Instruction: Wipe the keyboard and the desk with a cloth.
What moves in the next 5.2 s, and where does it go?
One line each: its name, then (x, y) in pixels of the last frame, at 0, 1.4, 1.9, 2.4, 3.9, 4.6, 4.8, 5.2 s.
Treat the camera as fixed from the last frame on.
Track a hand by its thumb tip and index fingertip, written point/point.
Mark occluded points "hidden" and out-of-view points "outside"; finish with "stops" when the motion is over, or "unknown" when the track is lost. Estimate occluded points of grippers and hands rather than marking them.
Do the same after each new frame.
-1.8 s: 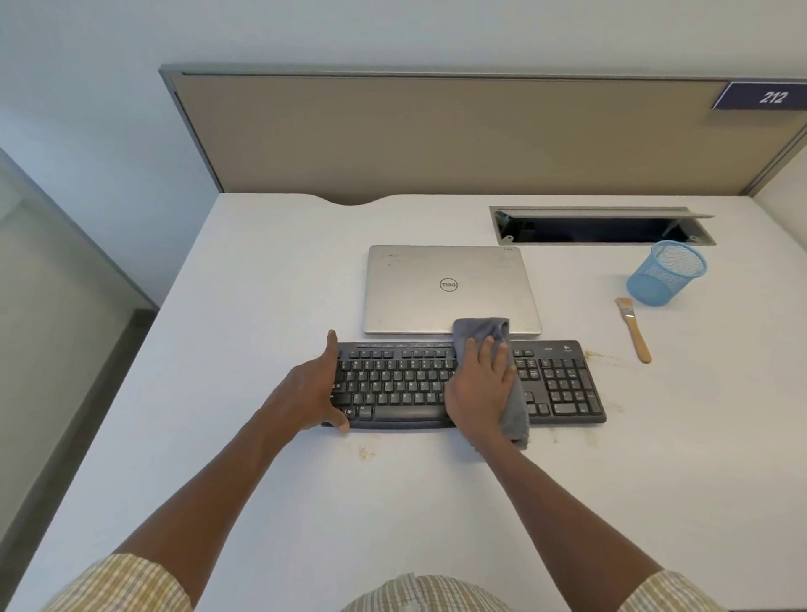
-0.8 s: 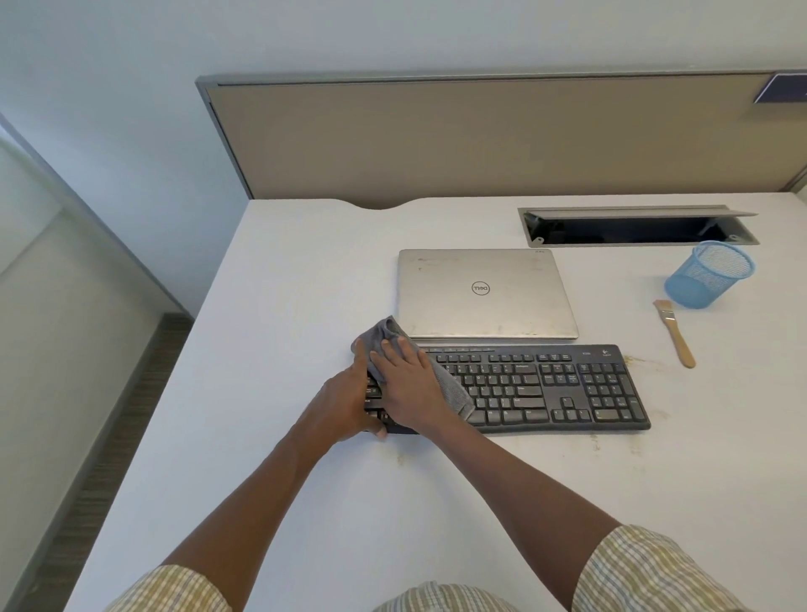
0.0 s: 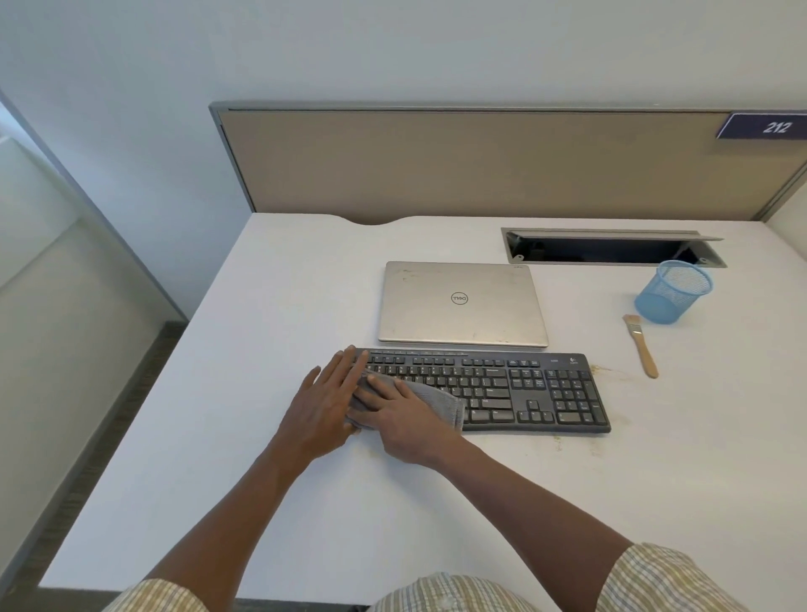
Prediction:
black keyboard: (473, 391) (473, 391) (473, 391) (473, 391) (473, 391) (471, 393) (470, 386) (448, 364)
grey cloth: (414, 403) (570, 405) (579, 386) (487, 376) (690, 380) (625, 366) (623, 372) (625, 356)
left hand: (355, 436)/(364, 353) (393, 427)/(366, 342) (392, 426)/(365, 342) (391, 428)/(362, 341) (478, 441)/(473, 343) (474, 440)/(480, 347) (469, 436)/(479, 337) (443, 415)/(449, 312)
right hand: (382, 421)/(347, 404) (565, 418)/(538, 388) (568, 390)/(556, 352) (464, 385)/(453, 346) (704, 371)/(691, 358) (634, 367)/(611, 346) (622, 375)/(601, 359) (634, 358)/(621, 350)

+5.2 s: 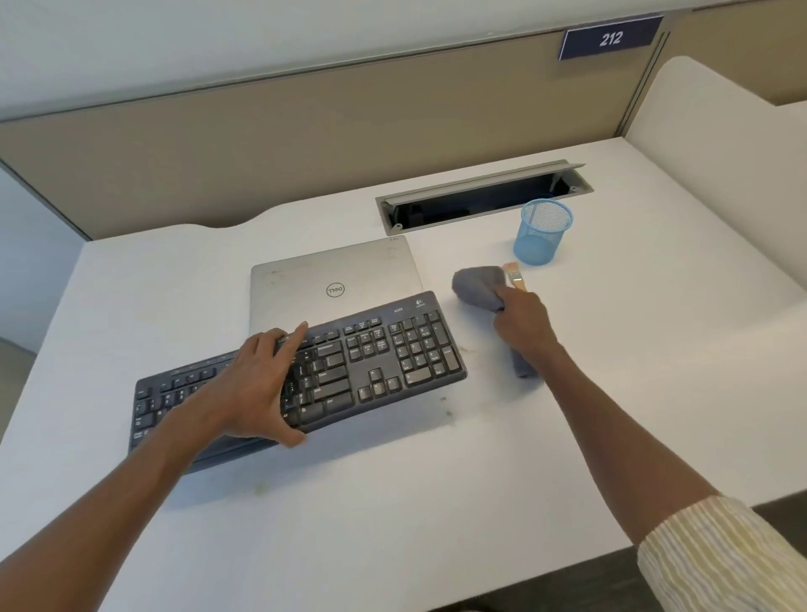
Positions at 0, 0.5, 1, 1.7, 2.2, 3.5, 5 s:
black keyboard: (306, 380) (295, 355) (257, 320) (168, 315) (129, 333) (76, 357) (171, 372)
grey cloth: (501, 313) (489, 387) (471, 390) (425, 375) (318, 384) (168, 461) (460, 420)
left hand: (310, 439)/(301, 319) (300, 415)/(294, 296) (272, 374)/(250, 263) (191, 365)/(155, 261) (154, 383)/(116, 279) (103, 413)/(58, 307) (201, 427)/(173, 317)
right hand: (508, 313)/(497, 307) (462, 381)/(441, 343) (449, 392)/(447, 357) (401, 378)/(398, 347) (304, 390)/(286, 369) (178, 462)/(139, 492) (461, 405)/(456, 398)

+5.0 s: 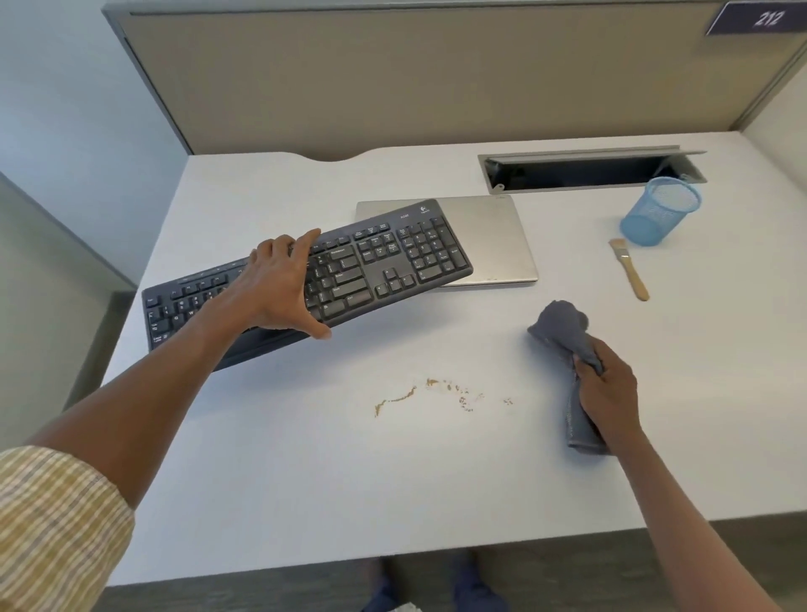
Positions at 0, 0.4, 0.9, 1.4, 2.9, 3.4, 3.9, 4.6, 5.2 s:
black keyboard: (314, 280) (314, 282) (325, 298) (407, 318) (430, 332) (441, 332) (448, 326) stops
grey cloth: (575, 375) (473, 379) (386, 423) (419, 446) (418, 448) (418, 448) (418, 445) (401, 441) (200, 477)
left hand: (335, 337)/(316, 230) (326, 339)/(315, 234) (336, 359)/(328, 256) (417, 380)/(414, 280) (443, 380)/(440, 297) (454, 380)/(446, 296) (468, 349)/(434, 279) (207, 434)/(198, 420) (67, 497)/(62, 478)
right hand: (580, 361)/(572, 355) (450, 375)/(451, 340) (365, 453)/(348, 436) (401, 478)/(378, 461) (403, 477)/(378, 454) (402, 478)/(377, 453) (404, 473)/(376, 447) (364, 452)/(372, 403) (180, 490)/(172, 448)

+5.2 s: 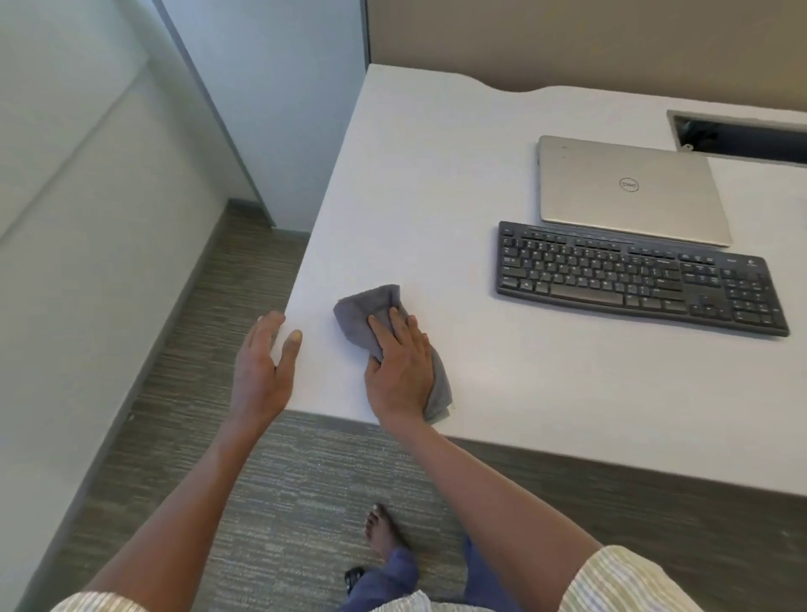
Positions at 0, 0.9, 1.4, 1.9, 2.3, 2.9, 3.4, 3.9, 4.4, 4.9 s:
grey cloth: (395, 350) (418, 260) (361, 263) (441, 338) (337, 365) (159, 413) (107, 430) (74, 450) (93, 442) (78, 417)
left hand: (295, 336)/(282, 322) (252, 332)/(242, 316) (234, 345)/(224, 328) (221, 373)/(213, 354) (188, 386)/(177, 364) (83, 457)/(18, 412) (10, 470)/(14, 436) outside (36, 485)/(32, 498) (21, 453)/(31, 457)
right hand: (377, 356)/(374, 319) (432, 258)/(423, 244) (351, 266)/(333, 241) (429, 335)/(430, 298) (321, 375)/(315, 332) (159, 407)/(128, 398) (169, 420)/(145, 403) (124, 412)/(122, 406) (134, 393)/(134, 394) (94, 381)/(119, 390)

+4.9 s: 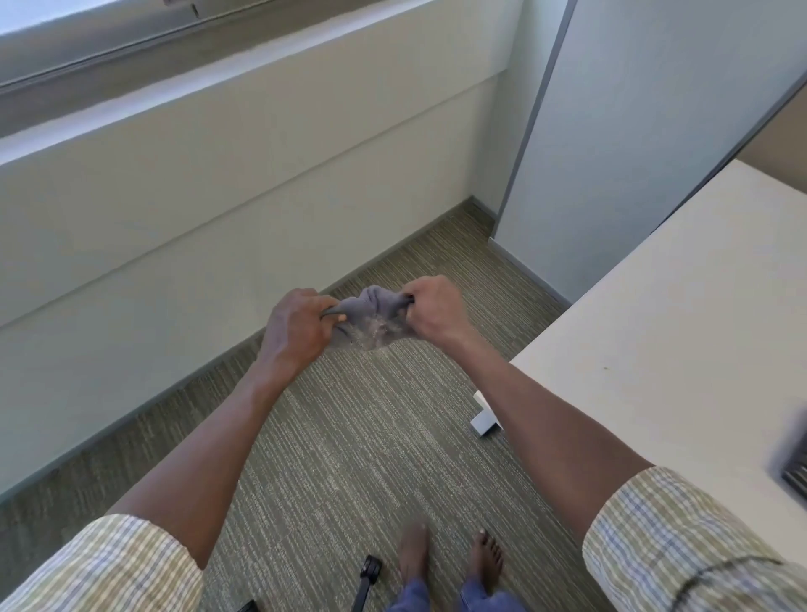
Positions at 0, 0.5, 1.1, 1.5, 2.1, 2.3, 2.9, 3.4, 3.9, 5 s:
grey cloth: (372, 317) (379, 315) (380, 308) (384, 292) (401, 305) (402, 304) (451, 311) (646, 365) outside outside
left hand: (333, 317)/(335, 323) (320, 307)/(333, 305) (320, 298)/(333, 295) (323, 286)/(331, 277) (364, 248)/(337, 222) (356, 252)/(383, 292) (422, 266)/(433, 271) (606, 290)/(614, 301) outside outside
right hand: (394, 299)/(403, 317) (428, 296)/(425, 309) (430, 296)/(426, 308) (441, 282)/(428, 281) (400, 283)/(402, 289) (407, 283)/(400, 280) (462, 282)/(458, 280) (651, 321)/(638, 314) outside outside

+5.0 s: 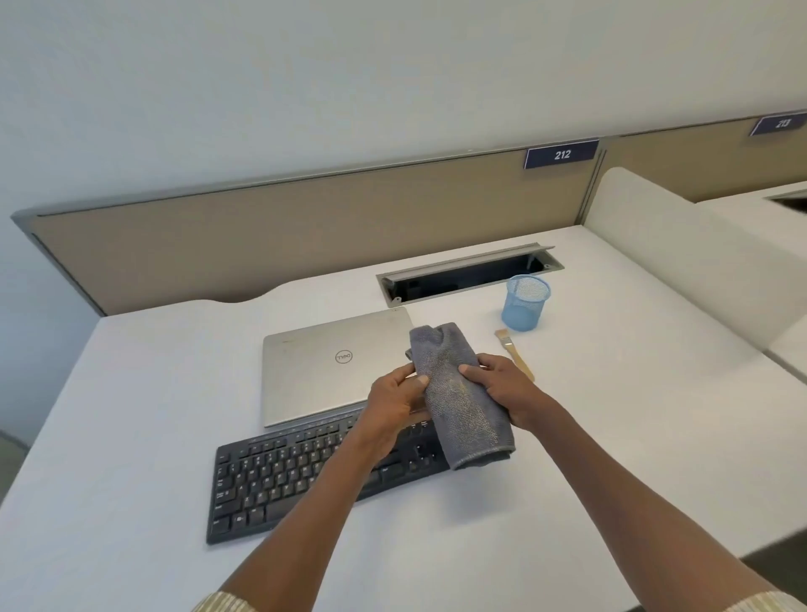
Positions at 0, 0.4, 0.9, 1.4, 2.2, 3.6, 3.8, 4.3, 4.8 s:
grey cloth: (459, 395) (549, 359) (597, 352) (631, 370) (626, 376) (636, 370) stops
small wooden-handled paintbrush: (514, 355) (514, 355) (514, 355) (514, 355) (514, 355) (509, 347) (516, 323) (549, 284) (524, 292)
left hand: (428, 378)/(432, 366) (509, 365)/(497, 341) (562, 372)/(555, 348) (575, 381)/(573, 368) (583, 378)/(578, 357) (478, 361)/(462, 336) (476, 354)/(461, 328) (473, 348)/(459, 321) (451, 352)/(435, 325)
right hand: (459, 368)/(455, 368) (530, 350)/(523, 350) (575, 351)/(572, 354) (609, 356)/(606, 357) (599, 411)/(622, 366) (533, 362)/(533, 364) (540, 335)/(540, 336) (569, 280)/(560, 278) (547, 308)/(543, 301)

